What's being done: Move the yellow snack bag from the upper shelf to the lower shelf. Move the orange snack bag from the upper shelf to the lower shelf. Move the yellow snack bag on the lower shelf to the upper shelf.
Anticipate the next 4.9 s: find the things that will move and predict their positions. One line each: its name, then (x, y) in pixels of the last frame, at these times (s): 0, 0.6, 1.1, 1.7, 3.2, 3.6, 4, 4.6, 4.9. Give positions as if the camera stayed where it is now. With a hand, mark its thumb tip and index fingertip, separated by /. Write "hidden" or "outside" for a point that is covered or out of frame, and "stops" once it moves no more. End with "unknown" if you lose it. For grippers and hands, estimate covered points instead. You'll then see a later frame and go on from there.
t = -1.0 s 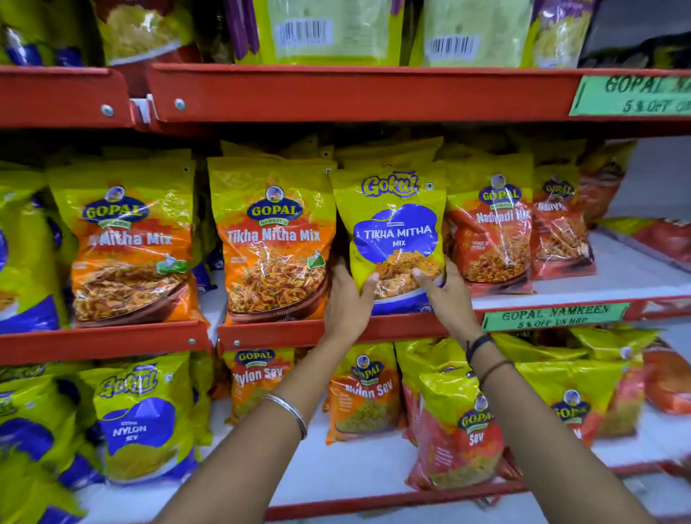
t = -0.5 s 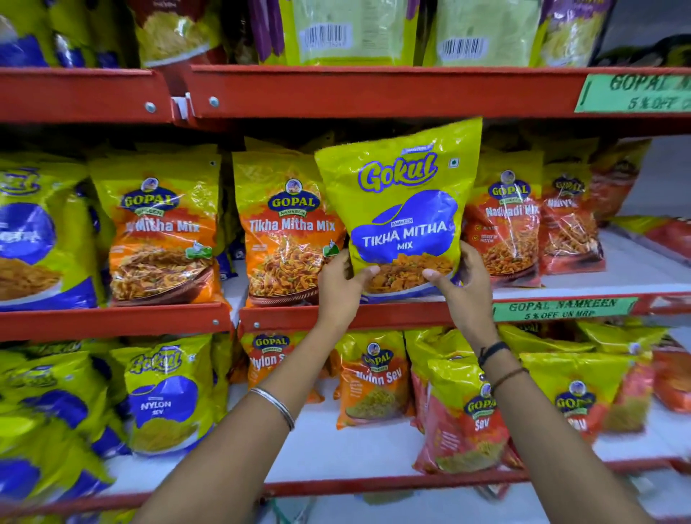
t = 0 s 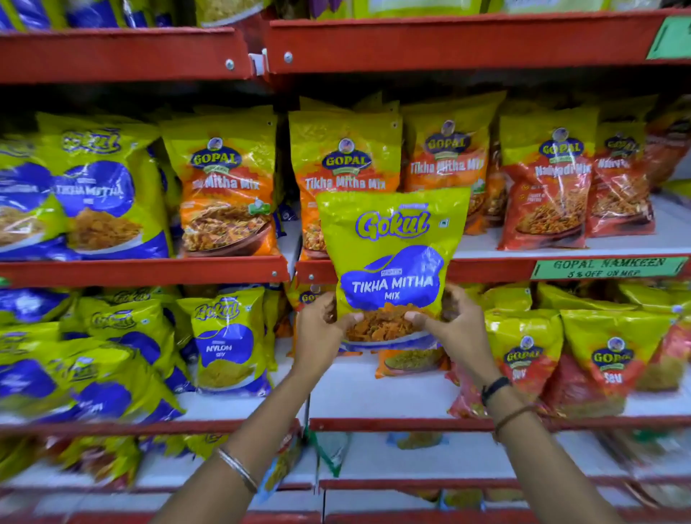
yellow and blue Gokul Tikha Mitha Mix bag: (391, 271) (343, 351) (334, 349) (337, 357) (337, 357) (337, 357) (337, 357) (337, 357) (332, 347)
orange Gopal Tikha Mitha Mix bag: (223, 187) (223, 187) (223, 187) (220, 186) (349, 274) (440, 189) (459, 184) (455, 192) (455, 192)
left hand: (361, 317)/(361, 298) (316, 381)/(315, 366) (300, 355)/(293, 342) (196, 216)/(181, 203) (323, 321)/(301, 293) (403, 246)/(377, 217) (433, 223)/(409, 199) (342, 301)/(339, 285) (317, 354)/(285, 335)
right hand: (406, 318)/(423, 291) (350, 378)/(362, 360) (346, 353)/(360, 338) (236, 223)/(268, 207) (382, 315)/(394, 293) (466, 242)/(473, 219) (483, 223)/(485, 212) (415, 314)/(421, 302) (349, 370)/(366, 351)

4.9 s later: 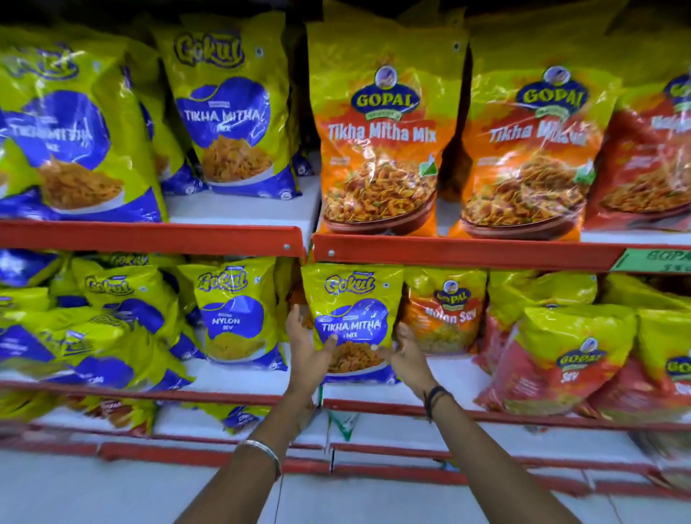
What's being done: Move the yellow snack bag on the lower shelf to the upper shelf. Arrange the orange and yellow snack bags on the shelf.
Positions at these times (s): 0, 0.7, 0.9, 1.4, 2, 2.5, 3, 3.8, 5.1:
yellow and blue Gokul Tikha Mitha Mix bag: (352, 322) (342, 333) (318, 315) (276, 297) (224, 121) (233, 142) (238, 144) (222, 142) (222, 142)
orange Gopal Tikha Mitha Mix bag: (532, 143) (532, 143) (532, 143) (532, 143) (532, 143) (532, 143) (532, 143) (532, 143) (519, 154)
orange Gopal Tikha Mitha Mix bag: (382, 132) (382, 132) (382, 132) (382, 132) (382, 132) (382, 132) (382, 132) (376, 145) (370, 136)
left hand: (336, 335)/(300, 310) (306, 368)/(309, 355) (270, 351)/(273, 337) (216, 330)/(222, 315) (170, 174)/(153, 141) (179, 141)/(173, 125) (163, 71)/(157, 75) (317, 76)/(312, 88) (474, 62)/(471, 77)
right hand: (371, 351)/(389, 329) (351, 375)/(361, 346) (322, 365)/(333, 341) (277, 346)/(284, 330) (234, 180)/(249, 152) (247, 144)/(265, 139) (285, 69)/(296, 89) (451, 82)/(447, 111) (618, 73)/(605, 88)

